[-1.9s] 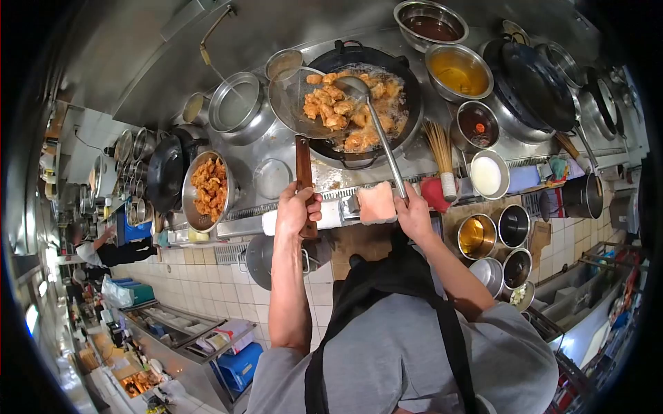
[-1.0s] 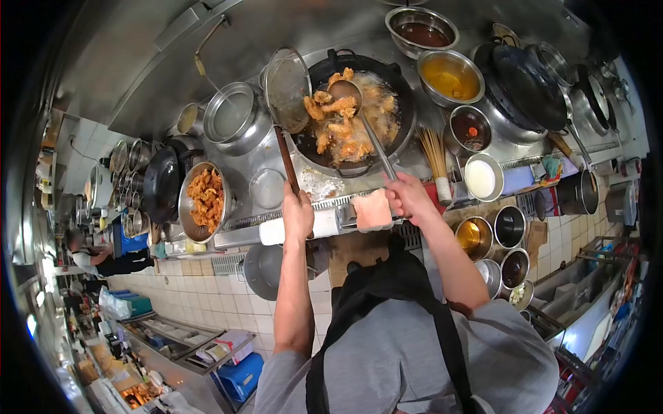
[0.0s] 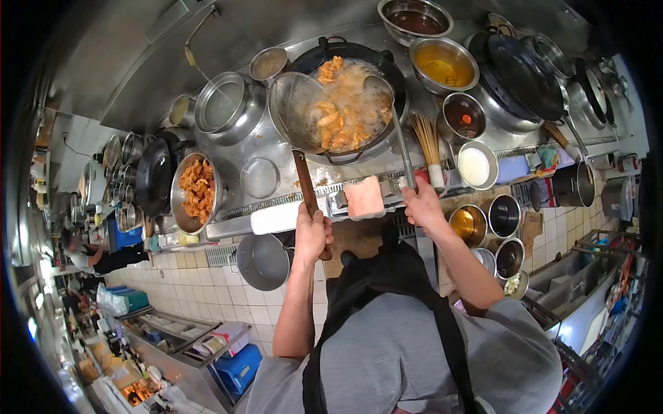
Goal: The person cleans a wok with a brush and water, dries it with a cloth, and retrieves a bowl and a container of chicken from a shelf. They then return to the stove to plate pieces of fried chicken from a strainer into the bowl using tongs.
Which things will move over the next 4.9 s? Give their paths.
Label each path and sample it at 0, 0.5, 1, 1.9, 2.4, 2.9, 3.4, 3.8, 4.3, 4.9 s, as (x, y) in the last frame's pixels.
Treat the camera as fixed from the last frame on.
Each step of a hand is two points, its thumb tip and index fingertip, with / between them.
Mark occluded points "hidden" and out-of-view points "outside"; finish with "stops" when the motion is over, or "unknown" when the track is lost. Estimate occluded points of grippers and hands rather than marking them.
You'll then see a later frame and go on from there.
wire mesh strainer with wooden handle: (300, 112) (313, 116) (299, 105) (279, 77) (294, 77) (301, 80) (291, 77) (293, 78) (295, 96) (285, 87)
long steel ladle: (394, 114) (385, 123) (384, 102) (390, 96) (376, 85) (365, 102) (376, 95) (400, 90) (405, 125) (384, 105)
left hand: (321, 211)/(318, 206) (324, 202)/(323, 199) (307, 194)/(308, 191) (287, 177)/(279, 167) (298, 177)/(287, 166) (295, 182)/(291, 172) (296, 188)/(295, 181) (296, 190)/(290, 179) (300, 208)/(290, 195) (305, 199)/(294, 187)
right hand: (404, 189)/(406, 188) (397, 200)/(400, 199) (399, 180)/(397, 172) (411, 176)/(412, 164) (389, 138)/(392, 139) (388, 140)/(390, 142) (395, 146)/(398, 148) (428, 156)/(430, 144) (465, 180)/(460, 159) (410, 180)/(408, 173)

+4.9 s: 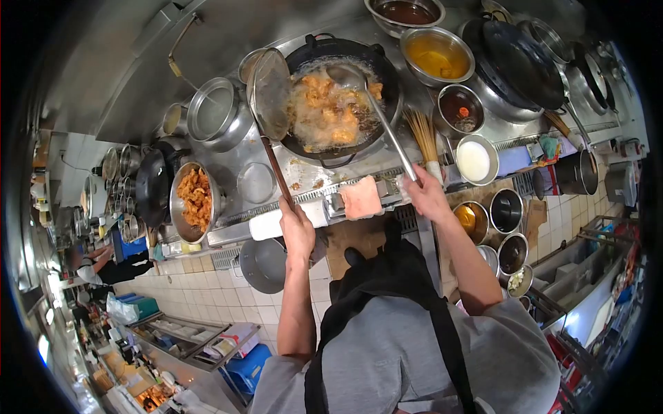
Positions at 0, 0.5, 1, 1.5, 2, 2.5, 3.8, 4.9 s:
wire mesh strainer with wooden handle: (269, 94) (278, 105) (293, 91) (274, 89) (285, 97) (271, 94) (267, 79) (275, 89)
long steel ladle: (374, 105) (379, 105) (367, 121) (371, 125) (350, 96) (354, 80) (345, 94) (330, 104)
left hand: (298, 207)/(287, 196) (319, 202)/(312, 196) (318, 197)/(309, 185) (313, 198)/(308, 191) (316, 190)/(316, 186) (303, 182)/(302, 179) (299, 181)/(295, 173) (300, 182)/(299, 180)
right hand: (405, 183)/(403, 174) (388, 167)/(392, 170) (384, 176)/(381, 176) (409, 164)/(396, 166) (387, 159)/(384, 148) (435, 156)/(429, 129) (373, 146)/(365, 146) (394, 156)/(389, 137)

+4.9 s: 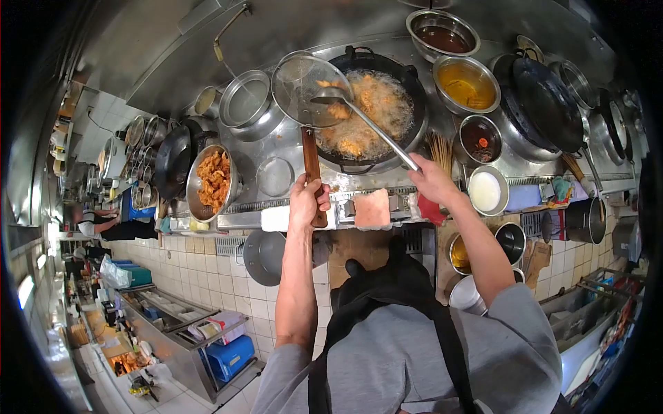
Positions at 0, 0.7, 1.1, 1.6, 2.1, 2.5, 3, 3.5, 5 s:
wire mesh strainer with wooden handle: (311, 90) (313, 76) (316, 60) (312, 89) (319, 99) (321, 81) (342, 58) (247, 102) (269, 165)
long steel ladle: (358, 114) (391, 95) (420, 105) (399, 111) (378, 118) (408, 108) (413, 104) (406, 95) (378, 152)
left hand: (318, 180)/(318, 178) (319, 172)/(318, 167) (313, 170)/(303, 146) (330, 191)/(322, 175) (315, 187)/(314, 183) (315, 178)/(314, 168) (319, 169)/(315, 154) (278, 195)/(266, 186) (352, 174)/(350, 169)
right hand: (410, 172)/(408, 154) (412, 169)/(414, 157) (430, 173)/(438, 161) (396, 173)/(395, 172) (399, 167)/(399, 168) (421, 170)/(427, 159) (427, 175)/(433, 162) (423, 170)/(428, 156) (425, 214)/(426, 191)

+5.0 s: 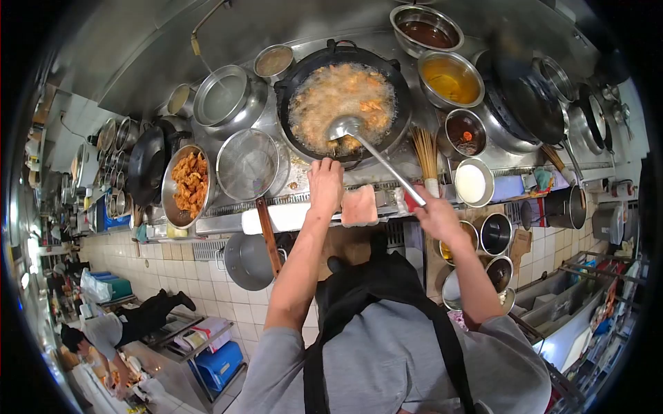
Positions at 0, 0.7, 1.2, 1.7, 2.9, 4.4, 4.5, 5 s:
wire mesh strainer with wooden handle: (249, 166) (249, 166) (249, 166) (248, 166) (227, 182) (242, 170) (242, 169) (252, 167)
long steel ladle: (369, 148) (375, 109) (414, 117) (383, 140) (370, 114) (355, 106) (356, 105) (317, 73)
left hand: (341, 171)/(339, 166) (347, 172)/(347, 168) (346, 168)/(344, 165) (281, 244)/(277, 240) (275, 318)/(277, 322) (268, 252)/(273, 251) (275, 250)/(277, 247) (260, 269)/(265, 268)
right hand: (419, 209)/(418, 186) (411, 185)/(414, 166) (468, 192)/(469, 169) (416, 208)/(418, 189) (386, 189)/(392, 168) (374, 170)/(379, 153) (374, 170)/(380, 153) (326, 156)/(328, 147)

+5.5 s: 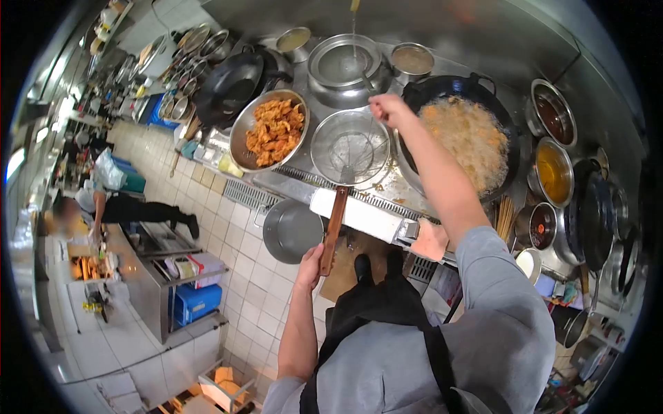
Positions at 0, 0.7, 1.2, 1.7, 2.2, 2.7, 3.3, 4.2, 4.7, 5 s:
long steel ladle: (363, 76) (356, 75) (392, 33) (347, 88) (338, 156) (351, 175) (350, 196) stops
left hand: (322, 245)/(328, 247) (310, 308)/(310, 313) (316, 323)/(316, 325) (321, 326)/(321, 326) (300, 335)/(297, 334) (274, 310)/(275, 311) (332, 297)/(330, 290) (403, 267)/(404, 276) (376, 302)/(378, 302) (319, 355)/(317, 354)
right hand: (369, 100)/(369, 103) (361, 86)/(362, 89) (392, 54)/(384, 58) (356, 130)/(360, 133) (355, 238)/(348, 238) (338, 252)/(349, 234) (412, 259)/(413, 258) (388, 278)/(401, 278) (310, 347)/(311, 345) (279, 357)/(281, 356)

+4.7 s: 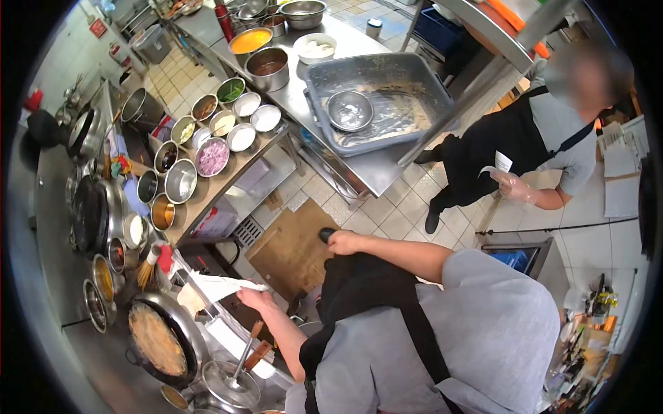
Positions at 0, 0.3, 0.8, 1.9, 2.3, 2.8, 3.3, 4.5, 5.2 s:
gray plastic tub: (377, 103) (377, 103) (379, 106) (378, 81) stops
left hand: (240, 282)/(241, 279) (325, 236)/(328, 237) (335, 147)/(334, 149) (380, 193)/(373, 191) (248, 209)/(230, 210) (311, 289)/(316, 291) (316, 280)/(319, 280) (479, 103)/(476, 101) (488, 109)/(486, 116)
right hand: (330, 252)/(332, 249) (384, 238)/(385, 235) (430, 234)/(430, 234) (433, 240)/(432, 241) (427, 251)/(428, 254) (410, 232)/(409, 234) (432, 246)/(432, 251) (488, 104)/(480, 102) (461, 65)/(460, 68)

